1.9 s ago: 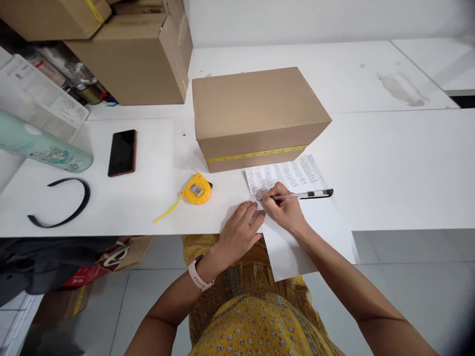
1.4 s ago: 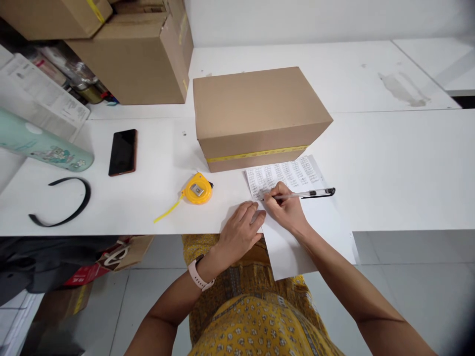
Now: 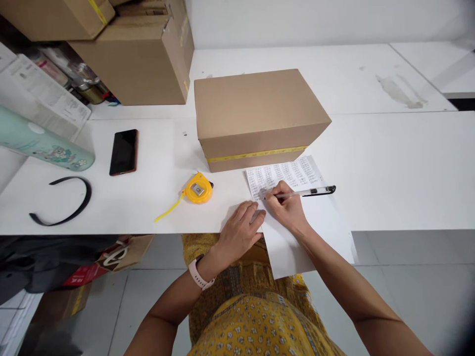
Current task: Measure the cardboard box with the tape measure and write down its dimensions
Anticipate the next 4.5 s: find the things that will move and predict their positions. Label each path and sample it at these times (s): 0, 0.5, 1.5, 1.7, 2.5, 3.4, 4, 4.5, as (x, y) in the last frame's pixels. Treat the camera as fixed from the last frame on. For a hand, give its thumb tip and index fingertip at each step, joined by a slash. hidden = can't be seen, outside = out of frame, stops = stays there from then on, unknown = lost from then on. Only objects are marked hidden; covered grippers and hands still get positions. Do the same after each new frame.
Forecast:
yellow tape measure: (198, 189) (198, 189) (198, 189) (198, 189) (204, 188) (231, 233) (166, 111) (169, 110)
black and clear pen: (300, 193) (300, 193) (301, 193) (302, 192) (350, 182) (360, 203) stops
left hand: (259, 230)/(265, 213) (259, 230)/(265, 213) (259, 230)/(264, 213) (259, 230)/(264, 213) (218, 200)/(215, 184) (234, 247)/(231, 208) (162, 94)/(174, 102) (166, 94)/(179, 103)
right hand: (267, 194)/(276, 200) (267, 193)/(276, 200) (268, 194)/(277, 199) (268, 194)/(277, 199) (370, 177)/(356, 163) (334, 202)/(332, 210) (299, 89)/(306, 93) (298, 91)/(300, 101)

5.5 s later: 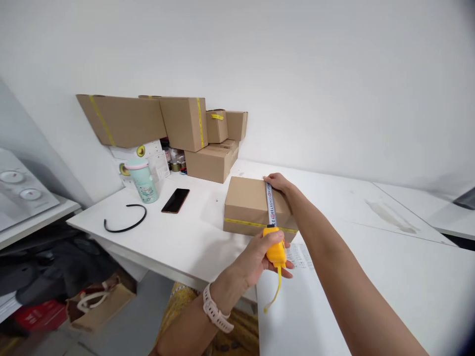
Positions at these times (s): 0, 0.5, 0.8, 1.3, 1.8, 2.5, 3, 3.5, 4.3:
yellow tape measure: (274, 245) (272, 255) (221, 233) (222, 195) (266, 249) (269, 258) (270, 289) (255, 353) (239, 282)
cardboard box with yellow tape: (256, 207) (256, 207) (256, 207) (270, 194) (266, 189) (265, 189) (265, 191) (264, 197) (264, 197)
left hand: (288, 233)/(284, 239) (285, 246)/(281, 246) (236, 240)/(226, 223) (232, 193)/(228, 189) (279, 249)/(273, 239) (286, 269)/(274, 254) (288, 315)/(275, 275) outside/(264, 330) (244, 304)/(236, 253)

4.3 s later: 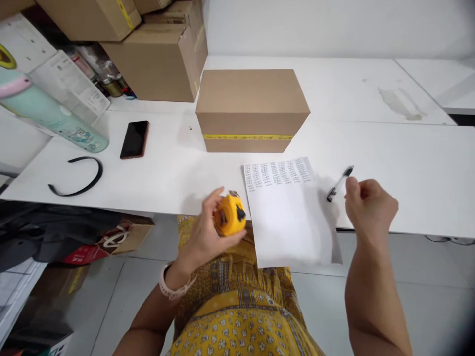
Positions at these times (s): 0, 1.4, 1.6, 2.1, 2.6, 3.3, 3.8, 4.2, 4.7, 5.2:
yellow tape measure: (231, 215) (199, 173) stops
black and clear pen: (340, 184) (293, 187) (297, 179) stops
left hand: (240, 230)/(222, 188) (253, 210)/(260, 202) stops

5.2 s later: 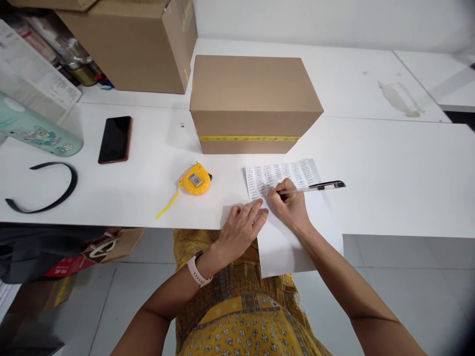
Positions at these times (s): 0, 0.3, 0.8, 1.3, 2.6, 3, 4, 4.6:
yellow tape measure: (196, 180) (196, 180) (196, 180) (196, 180) (196, 180) (196, 180) (214, 192) (208, 140)
black and clear pen: (307, 189) (309, 188) (308, 188) (310, 187) (310, 186) (315, 185) (357, 209) (357, 209)
left hand: (257, 220)/(264, 210) (257, 220)/(264, 210) (256, 220)/(264, 210) (257, 220)/(264, 210) (257, 219)/(265, 210) (255, 219)/(265, 211) (221, 198)/(216, 180) (208, 140)/(209, 124)
right hand: (270, 190)/(278, 198) (270, 190)/(279, 198) (271, 190)/(279, 197) (271, 190)/(280, 197) (272, 190)/(281, 196) (276, 187)/(283, 194) (353, 175)/(339, 166) (338, 102)/(337, 124)

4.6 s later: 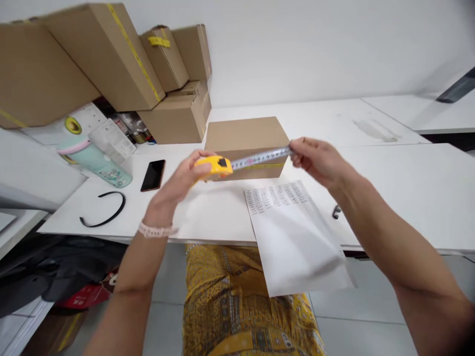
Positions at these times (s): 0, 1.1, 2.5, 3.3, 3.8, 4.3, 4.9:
yellow tape measure: (215, 167) (190, 134) (261, 184) (207, 182) (199, 143) (252, 201) (257, 208)
cardboard box with yellow tape: (246, 146) (246, 146) (246, 146) (246, 146) (253, 133) (246, 135) (246, 135)
left hand: (214, 166)/(215, 159) (191, 121)/(197, 129) (261, 166)/(268, 174) (218, 181)/(207, 170) (200, 137)/(200, 137) (258, 200)/(256, 188) (266, 209)/(259, 197)
right hand: (286, 142)/(293, 153) (275, 126)/(282, 133) (245, 116)/(247, 122) (294, 107)/(286, 115) (277, 102)/(280, 112) (269, 101)/(264, 105) (268, 106)/(252, 106)

